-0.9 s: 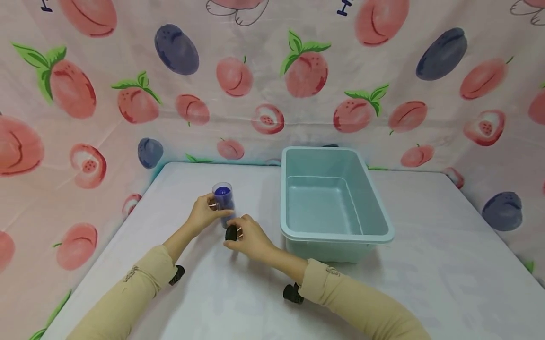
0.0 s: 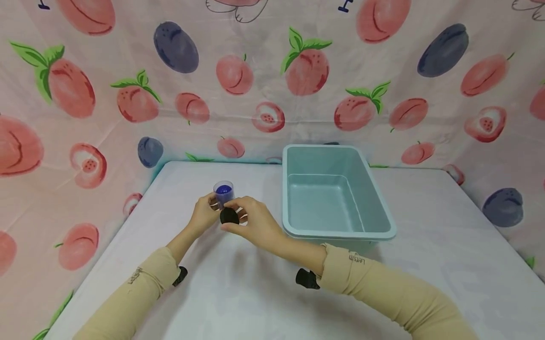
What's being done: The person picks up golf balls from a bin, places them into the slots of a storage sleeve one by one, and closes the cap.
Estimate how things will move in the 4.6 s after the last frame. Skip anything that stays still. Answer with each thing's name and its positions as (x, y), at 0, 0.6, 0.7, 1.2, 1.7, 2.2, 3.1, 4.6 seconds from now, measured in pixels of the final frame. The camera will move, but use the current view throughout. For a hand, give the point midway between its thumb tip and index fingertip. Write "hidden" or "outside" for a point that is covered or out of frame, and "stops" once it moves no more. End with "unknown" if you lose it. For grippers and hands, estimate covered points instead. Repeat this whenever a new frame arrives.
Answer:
black round cap: (228, 216) (222, 190) (222, 187) (213, 164) (212, 172) (219, 183) (219, 187) (223, 187)
left hand: (229, 202) (232, 202) (231, 201) (230, 204) (230, 204) (230, 204) (231, 205) (216, 198)
right hand: (225, 217) (218, 193) (218, 189) (211, 166) (210, 172) (217, 186) (220, 192) (239, 189)

